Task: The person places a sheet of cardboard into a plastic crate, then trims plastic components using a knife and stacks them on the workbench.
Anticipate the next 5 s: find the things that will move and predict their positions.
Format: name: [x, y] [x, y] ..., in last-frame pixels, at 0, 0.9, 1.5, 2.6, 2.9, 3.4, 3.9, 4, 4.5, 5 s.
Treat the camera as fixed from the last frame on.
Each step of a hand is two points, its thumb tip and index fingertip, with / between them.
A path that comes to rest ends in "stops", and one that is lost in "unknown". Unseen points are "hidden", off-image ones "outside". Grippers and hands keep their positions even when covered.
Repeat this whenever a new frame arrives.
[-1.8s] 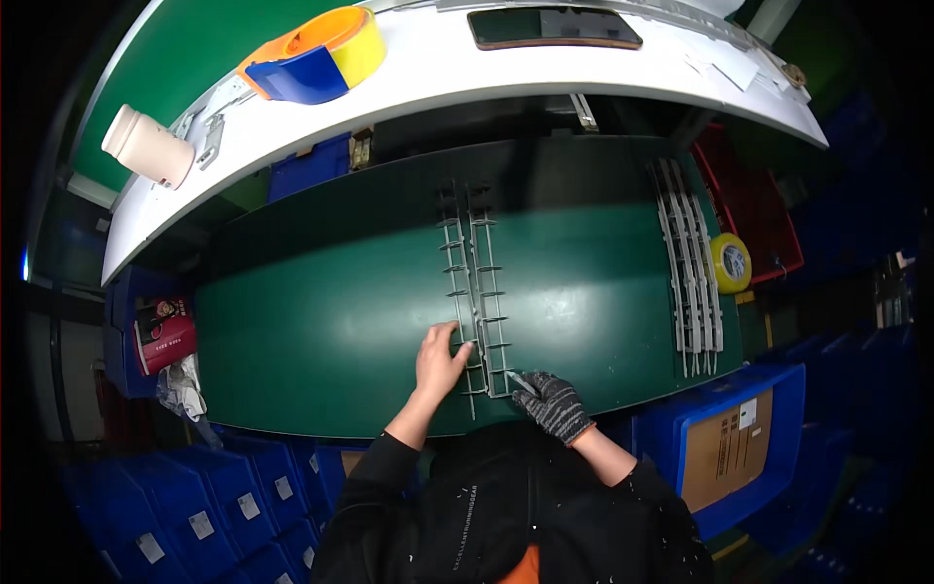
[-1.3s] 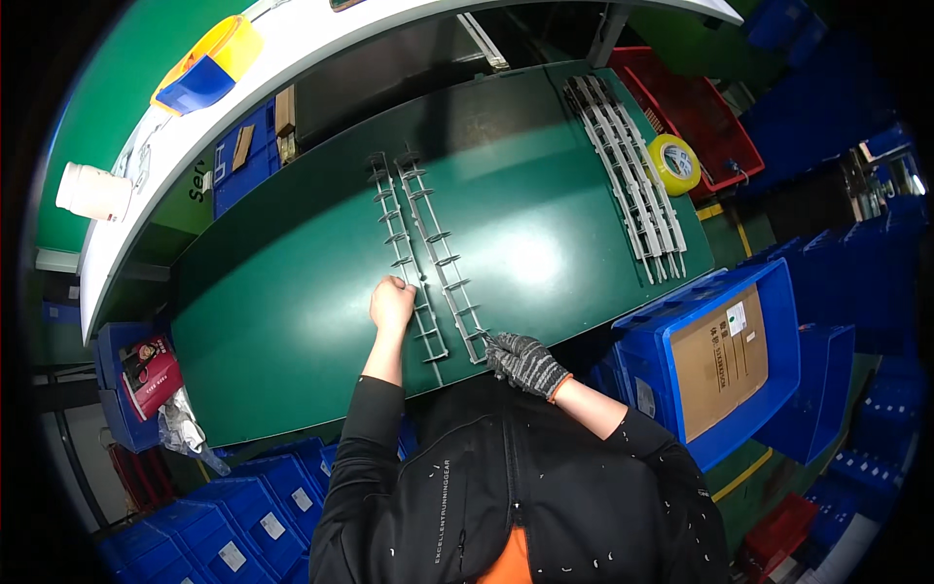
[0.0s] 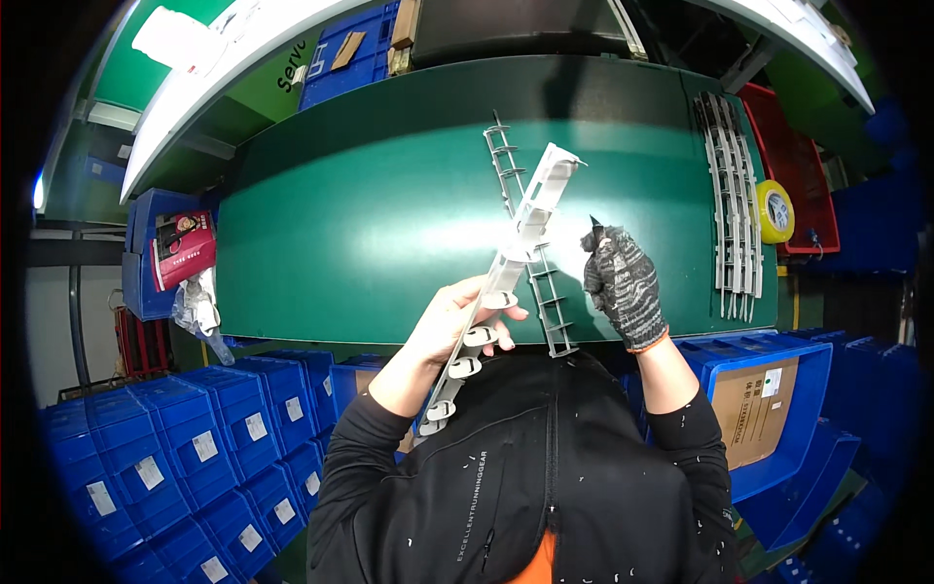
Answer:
gray plastic finned rail: [504, 274] [524, 274] [520, 265] [577, 259] [561, 260] [551, 246] [590, 221] [615, 216] [571, 189] [582, 172]
small trimming knife: [597, 229] [564, 284] [597, 249] [584, 258] [577, 258] [566, 260] [568, 250] [580, 248] [540, 261] [533, 287]
left hand: [495, 299]/[515, 283] [518, 297]/[531, 292] [507, 281]/[531, 286] [503, 305]/[522, 290] [502, 302]/[515, 305] [526, 306]/[522, 297] [543, 296]/[541, 269] [520, 293]/[511, 245] [504, 271]/[511, 282] [509, 263]/[506, 271]
right hand: [593, 243]/[579, 247] [574, 296]/[575, 288] [594, 258]/[585, 256] [588, 266]/[581, 260] [610, 259]/[598, 265] [577, 270]/[576, 270] [576, 254]/[574, 252] [584, 252]/[580, 249] [552, 274]/[548, 270] [547, 299]/[539, 316]

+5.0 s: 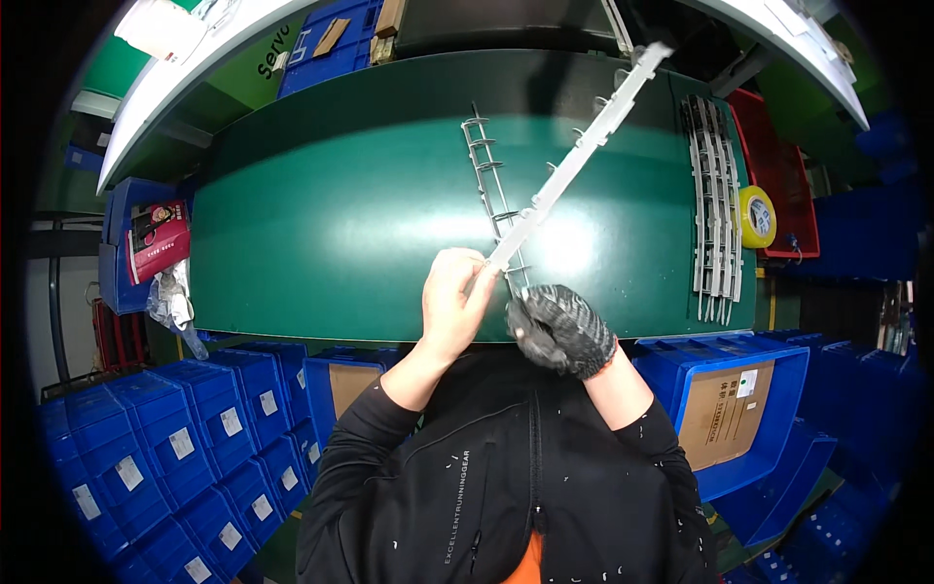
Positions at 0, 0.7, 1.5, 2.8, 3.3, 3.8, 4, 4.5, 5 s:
gray plastic finned rail: [569, 172] [546, 200] [440, 201] [454, 197] stops
gray plastic finned rail: [498, 219] [498, 219] [498, 219] [412, 283] [445, 326] [440, 336] [443, 345] [331, 302] [379, 249]
small trimming knife: [514, 293] [520, 229] [474, 240] [523, 250] [515, 268] [575, 239] [521, 268] [516, 267] [511, 266]
left hand: [488, 265]/[484, 273] [486, 290]/[493, 263] [379, 240]/[414, 244] [457, 184]/[457, 195] [498, 236]/[504, 251] [503, 250]/[508, 263] [505, 243]/[508, 252] [315, 200]/[331, 214] [146, 297]/[183, 334]
right hand: [528, 307]/[519, 323] [524, 218]/[517, 224] [475, 253]/[483, 245] [541, 277]/[535, 275] [524, 287]/[522, 279] [563, 261]/[570, 259] [521, 272]/[528, 281] [480, 328]/[473, 312] [538, 224]/[523, 221]

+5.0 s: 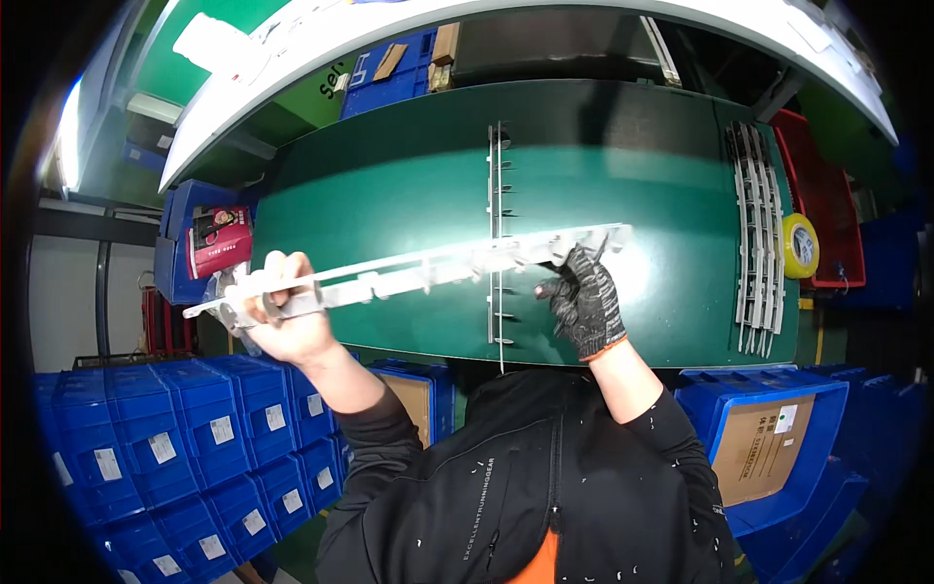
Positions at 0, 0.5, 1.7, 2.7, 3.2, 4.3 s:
gray plastic finned rail: [430, 270] [539, 304] [513, 292] [515, 289] [537, 272] [619, 246]
small trimming knife: [546, 289] hidden [555, 287] [557, 285] [570, 253] [690, 264]
left hand: [227, 293]/[257, 326] [477, 280]/[504, 284] [515, 261]/[532, 283] [518, 256]/[533, 282] [539, 261]/[533, 281] [491, 302]/[496, 315]
right hand: [569, 252]/[557, 249] [594, 240]/[591, 233] [561, 302]/[567, 301] [565, 302]/[570, 302] [587, 266]/[579, 265] [731, 192]/[723, 183]

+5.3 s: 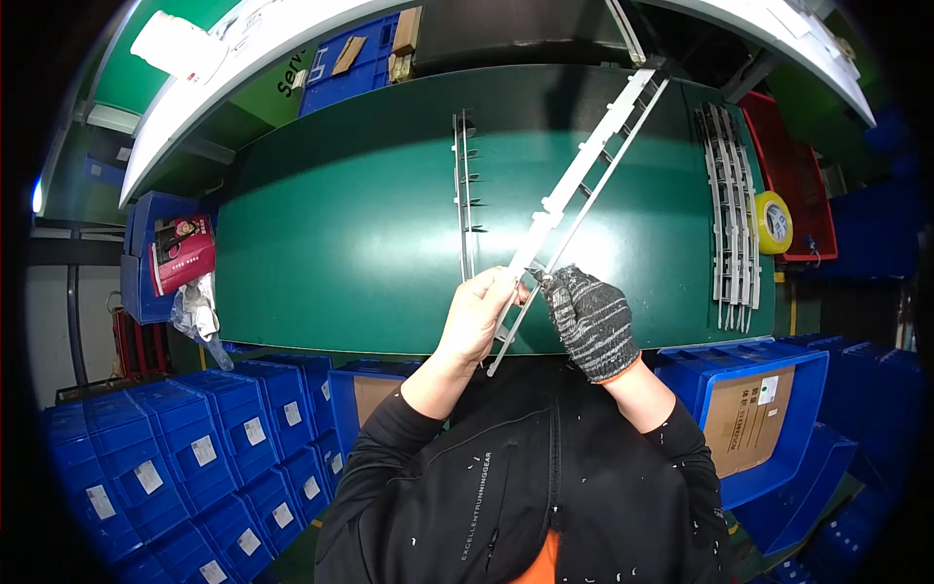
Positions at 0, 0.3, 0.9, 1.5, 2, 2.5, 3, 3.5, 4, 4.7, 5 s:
gray plastic finned rail: [466, 219] [466, 219] [466, 219] [504, 255] [514, 253] [533, 221] [532, 179] [530, 176] [544, 170] [636, 185] [709, 200]
gray plastic finned rail: [572, 197] [585, 178] [560, 226] [539, 251] [547, 249] [544, 218] [534, 182] [537, 180] [545, 174] [638, 187] [710, 202]
small trimming knife: [539, 276] [562, 322] [567, 264] [555, 270] [563, 267] [557, 265] [563, 230] [565, 226] [576, 210] hidden hidden
left hand: [512, 275]/[520, 294] [520, 282]/[513, 289] [494, 303]/[476, 270] [489, 281]/[496, 263] [503, 284]/[509, 266] [539, 279]/[537, 266] [545, 202]/[542, 213] [528, 178]/[528, 179] [559, 169]/[541, 167] [664, 167]/[647, 165] [738, 193]/[722, 190]
right hand: [556, 288]/[552, 287] [556, 310]/[546, 331] [559, 281]/[570, 262] [543, 291]/[536, 282] [557, 291]/[550, 276] [547, 279]/[560, 254] [557, 245]/[570, 220] [552, 235]/[567, 211] [573, 223]/[584, 199] [725, 356]/[726, 347] [741, 353]/[738, 346]

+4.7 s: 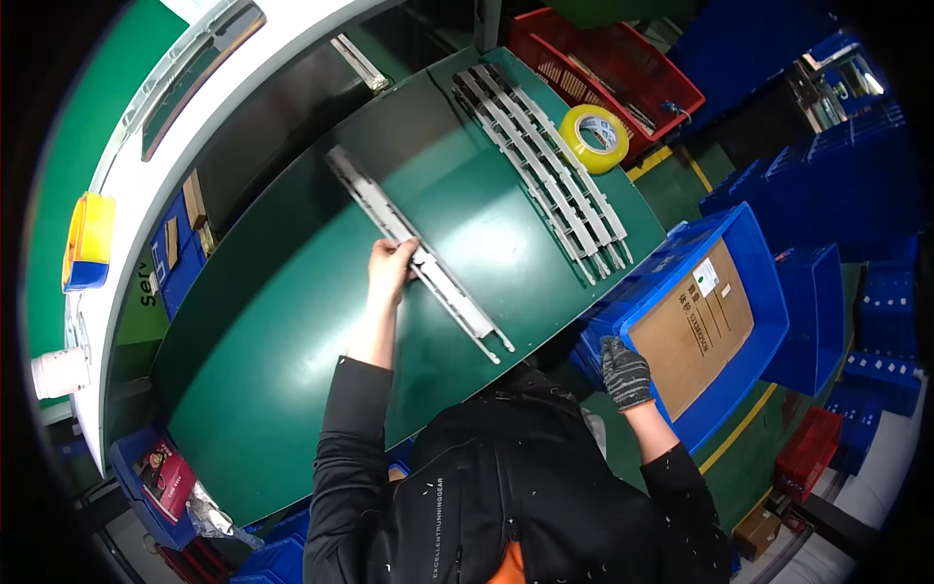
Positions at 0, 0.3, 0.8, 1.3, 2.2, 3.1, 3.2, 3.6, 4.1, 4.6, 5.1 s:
gray plastic finned rail: [416, 258] [493, 213] [508, 185] [523, 200] stops
gray plastic finned rail: [423, 254] [499, 210] [516, 183] [530, 195] stops
small trimming knife: hidden hidden hidden hidden hidden hidden [664, 340] [633, 354] [617, 363] [621, 353] [632, 349]
left hand: [414, 238]/[402, 245] [514, 191]/[497, 199] [532, 154]/[512, 164] [309, 220]/[321, 231] [282, 341]/[262, 340] [526, 343]/[525, 314] [460, 335]/[443, 309] [399, 400]/[390, 383] [542, 502]/[557, 490] [488, 397]/[492, 392] [646, 482]/[652, 468]
right hand: [604, 354]/[603, 341] [614, 349]/[611, 338] [617, 316]/[610, 311] [455, 470]/[433, 432] [475, 431]/[467, 431] [647, 347]/[638, 348] [648, 347]/[639, 347] [619, 362]/[611, 364] [604, 371]/[597, 372] [608, 364]/[600, 367] [615, 357]/[610, 360]

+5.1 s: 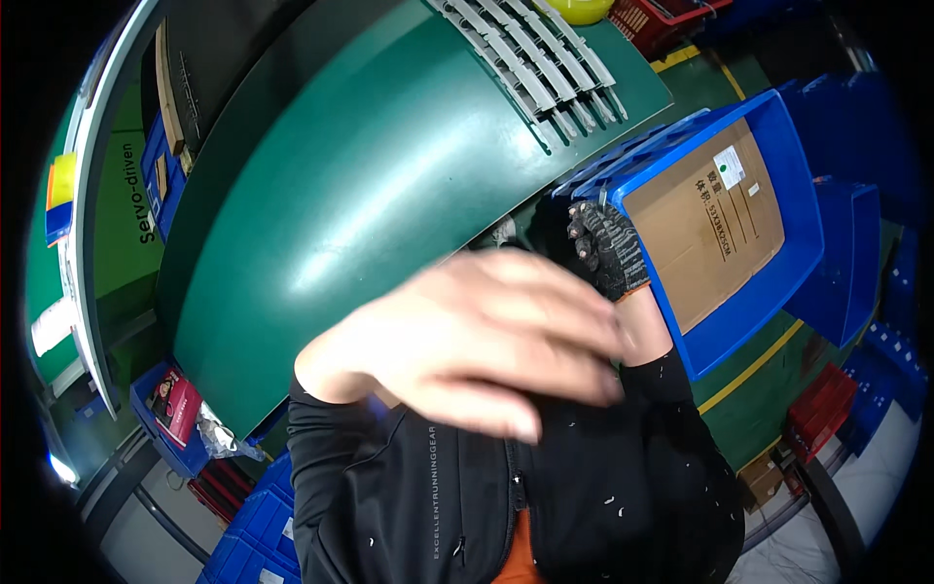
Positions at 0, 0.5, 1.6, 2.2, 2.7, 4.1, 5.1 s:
small trimming knife: [603, 197] hidden hidden [397, 216] [377, 168] [304, 290] [219, 250]
gray plastic finned rail: hidden [151, 165] [151, 165] [151, 165] [178, 108] [221, 322] [168, 372]
left hand: [551, 383]/[584, 360] [645, 350]/[646, 330] [504, 269]/[498, 252] [198, 200]/[185, 192] [237, 103]/[233, 85] [278, 301]/[271, 298] [235, 348]/[251, 322]
right hand: [578, 207]/[572, 212] [581, 189]/[573, 194] [562, 203]/[552, 224] [399, 238]/[396, 257] [375, 191]/[369, 207] [313, 297]/[322, 310] [223, 263]/[233, 266]

